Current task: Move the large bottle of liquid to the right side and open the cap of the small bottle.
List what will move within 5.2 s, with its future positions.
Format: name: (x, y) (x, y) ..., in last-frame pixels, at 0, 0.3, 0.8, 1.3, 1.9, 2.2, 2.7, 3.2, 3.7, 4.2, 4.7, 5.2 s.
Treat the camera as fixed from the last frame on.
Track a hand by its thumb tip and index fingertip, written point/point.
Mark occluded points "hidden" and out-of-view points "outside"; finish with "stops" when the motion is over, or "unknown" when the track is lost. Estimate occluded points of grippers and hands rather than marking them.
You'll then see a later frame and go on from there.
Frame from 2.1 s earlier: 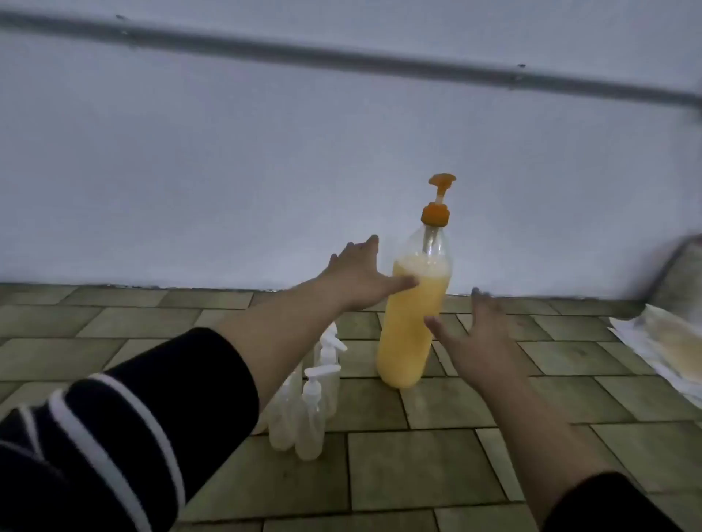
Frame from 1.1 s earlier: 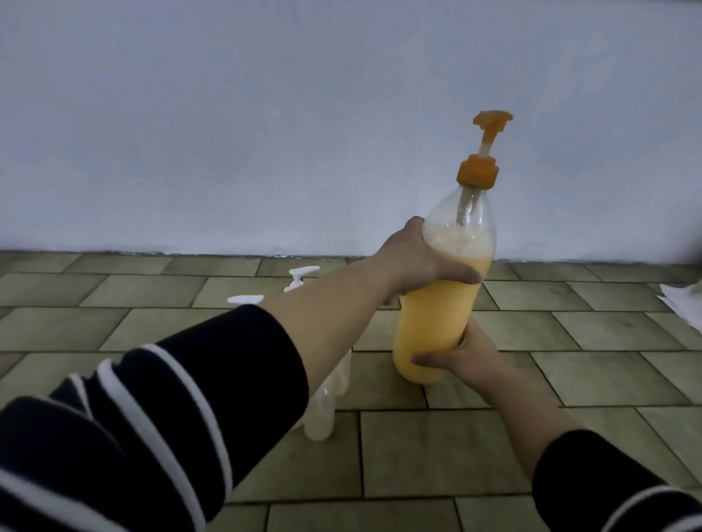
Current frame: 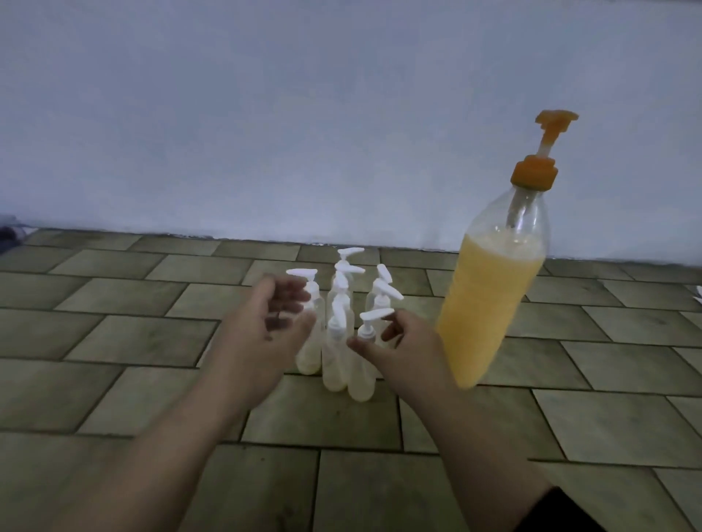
small clear plastic bottle: (363, 371) (369, 370) (388, 354) (376, 348) (385, 376) (388, 375) (385, 381) stops
small clear plastic bottle: (335, 362) (335, 362) (335, 362) (335, 362) (335, 362) (335, 362) (335, 362) (341, 351) (337, 357) (347, 350) (358, 349) (350, 375)
white pump cap with tube: (370, 324) (388, 324) (408, 293) (389, 290) (451, 281) (556, 308) (472, 419) (459, 423) stops
white pump cap with tube: (337, 320) (337, 320) (337, 320) (337, 320) (337, 320) (337, 320) (337, 320) (345, 322) (350, 305) (366, 301) (407, 280) (543, 312)
left hand: (313, 309)/(311, 288) (347, 383)/(337, 361) (397, 391)/(403, 375) (381, 381)/(388, 345) (399, 391)/(393, 374) (401, 376)/(398, 374) (335, 374)/(310, 350) (356, 352)/(333, 331) (368, 361)/(354, 329) (373, 363)/(357, 322) (388, 360)/(365, 316) (367, 374)/(353, 344)
right hand: (351, 332)/(374, 313) (367, 335)/(380, 338) (384, 314)/(391, 325) (398, 303)/(430, 247) (433, 297)/(446, 236) (551, 331)/(572, 295) (455, 434)/(472, 431) (420, 378)/(426, 370) (333, 321)/(341, 310) (379, 316)/(416, 242) (397, 297)/(404, 262) (537, 317)/(584, 277)

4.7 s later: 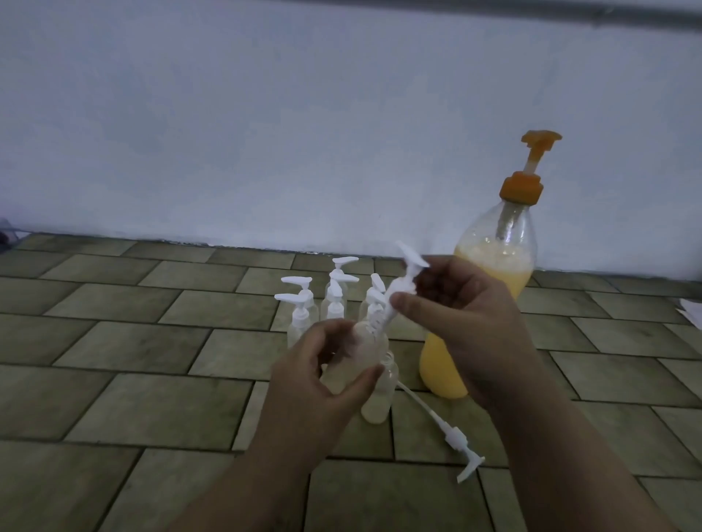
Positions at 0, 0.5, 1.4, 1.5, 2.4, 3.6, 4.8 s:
small clear plastic bottle: (353, 356) (344, 383) stops
small clear plastic bottle: (299, 331) (299, 331) (301, 345) (292, 342) (328, 354) (307, 386) (306, 389)
small clear plastic bottle: (310, 313) (310, 313) (310, 313) (310, 313) (310, 313) (310, 313) (281, 304)
white pump cap with tube: (401, 289) (531, 321) (469, 405) stops
white pump cap with tube: (299, 309) (299, 309) (296, 316) (283, 311) (360, 306) (502, 379) (458, 423)
white pump cap with tube: (304, 289) (304, 289) (304, 289) (304, 289) (304, 289) (304, 289) (280, 258)
left hand: (381, 368)/(360, 324) (361, 382)/(348, 352) (318, 346)/(297, 340) (317, 339)/(298, 339) (349, 371)/(364, 355) (324, 387)/(309, 360) (295, 294)/(285, 284)
right hand: (391, 306)/(399, 272) (526, 326)/(570, 288) (459, 386)/(468, 373) (452, 365)/(456, 349) (327, 331)/(362, 236) (488, 382)/(518, 358) (452, 370)/(455, 349)

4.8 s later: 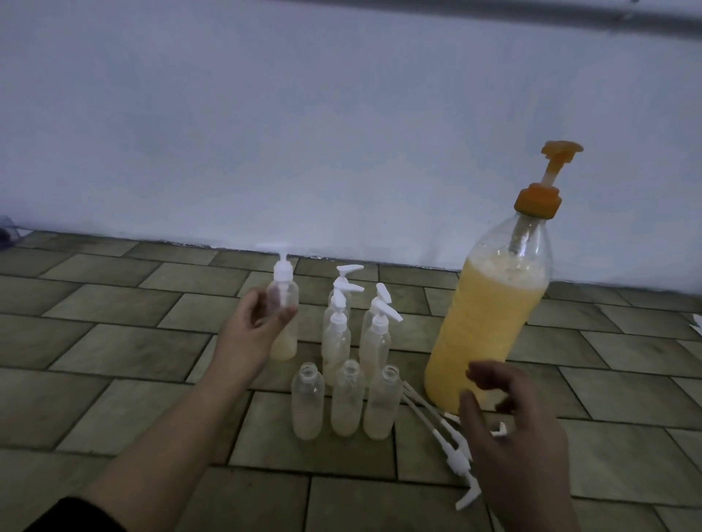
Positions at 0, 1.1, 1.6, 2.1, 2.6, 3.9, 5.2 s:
small clear plastic bottle: (283, 318) (321, 318) (337, 310) (291, 325) (286, 360) (288, 375) (288, 375)
small clear plastic bottle: (336, 350) (336, 350) (336, 350) (336, 350) (336, 350) (340, 305) (336, 282)
white pump cap with tube: (283, 267) (354, 245) (393, 253) (541, 326) (482, 447) stops
white pump cap with tube: (338, 316) (338, 316) (338, 316) (338, 316) (338, 316) (336, 254) (443, 219)
left hand: (297, 304)/(287, 292) (334, 302)/(355, 300) (365, 316)/(360, 276) (306, 316)/(290, 281) (300, 360)/(292, 328) (352, 293)/(340, 272) (362, 294)/(353, 250)
right hand: (460, 390)/(465, 369) (363, 261)/(387, 222) (372, 252)/(398, 198) (543, 321)/(553, 309) (470, 455)/(474, 442) (446, 312)/(452, 287) (422, 222)/(456, 167)

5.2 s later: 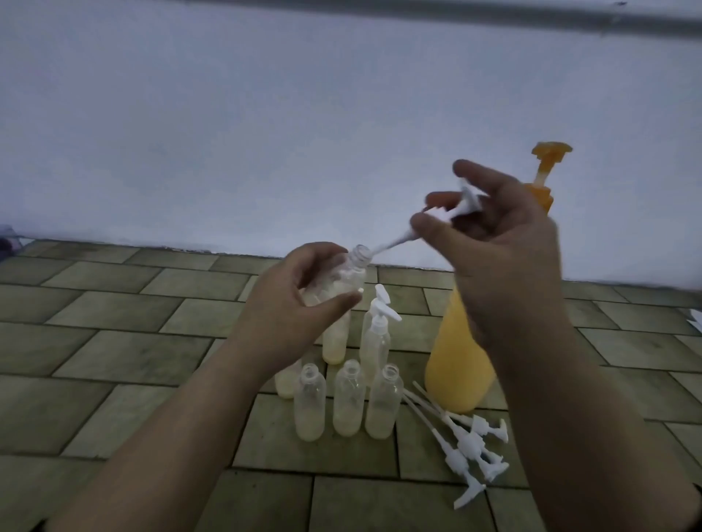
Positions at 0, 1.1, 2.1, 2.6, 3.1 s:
small clear plastic bottle: (335, 283) (272, 395) (276, 399) stops
small clear plastic bottle: (374, 352) (374, 352) (376, 348) (366, 310) (351, 296)
white pump cap with tube: (434, 219) (470, 441) (486, 453) stops
white pump cap with tube: (381, 318) (381, 318) (381, 318) (352, 266) (386, 233)
left hand: (361, 294)/(351, 252) (286, 419)/(269, 362) (396, 346)/(374, 344) (372, 298)/(368, 279) (373, 280)/(378, 270)
right hand: (417, 223)/(449, 169) (455, 459)/(461, 438) (468, 427)/(465, 423) (416, 290)/(419, 274) (378, 242)/(372, 229)

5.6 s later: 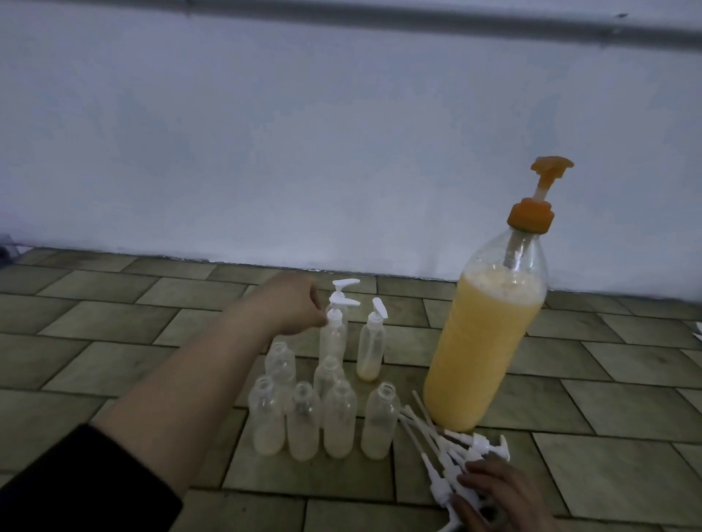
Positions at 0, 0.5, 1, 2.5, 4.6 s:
small clear plastic bottle: (331, 341) (332, 343) (305, 279) (339, 278) (320, 352)
small clear plastic bottle: (341, 319) (341, 319) (341, 319) (341, 319) (322, 273)
white pump cap with tube: (336, 310) (337, 307) (288, 229) (419, 216) (472, 460)
white pump cap with tube: (340, 289) (340, 289) (340, 289) hidden (306, 232)
left hand: (327, 318)/(315, 314) (350, 341)/(329, 323) (319, 253)/(307, 258) (364, 294)/(359, 255) (330, 264)/(318, 256)

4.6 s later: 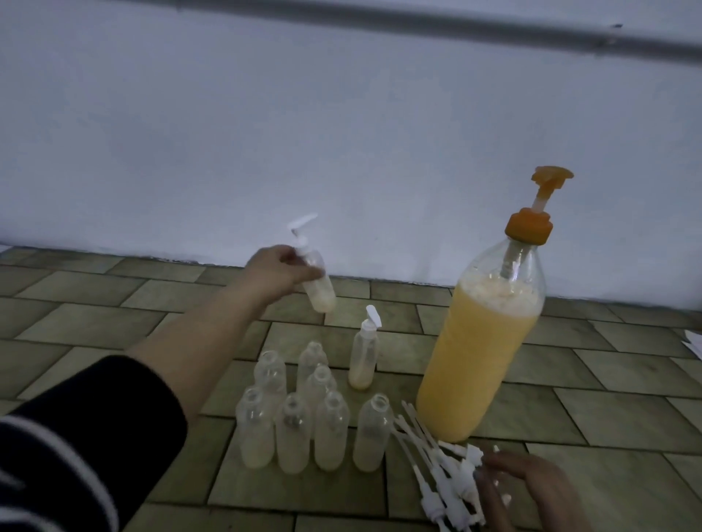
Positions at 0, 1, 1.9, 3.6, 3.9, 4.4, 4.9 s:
small clear plastic bottle: (315, 280) (335, 345) (231, 327) hidden hidden (211, 397) (211, 397)
small clear plastic bottle: (363, 360) (363, 360) (363, 360) (362, 366) (375, 325) (338, 342) (339, 356)
white pump cap with tube: (299, 237) (387, 287) (520, 337) (491, 494) (489, 504) (484, 525) (484, 525)
white pump cap with tube: (371, 321) (371, 321) (371, 321) (373, 317) (363, 280) (330, 263) (362, 293)
left hand: (323, 270)/(311, 261) (373, 336)/(382, 307) (254, 325)/(251, 286) (385, 357)/(374, 329) (381, 304)/(368, 301) (354, 292)/(355, 298) (369, 348)/(363, 320)
right hand: (492, 444)/(470, 432) (353, 281)/(400, 213) (516, 334)/(531, 322) (467, 461)/(449, 464) (475, 412)/(475, 414) (411, 245)/(409, 233) (360, 308)/(357, 283)

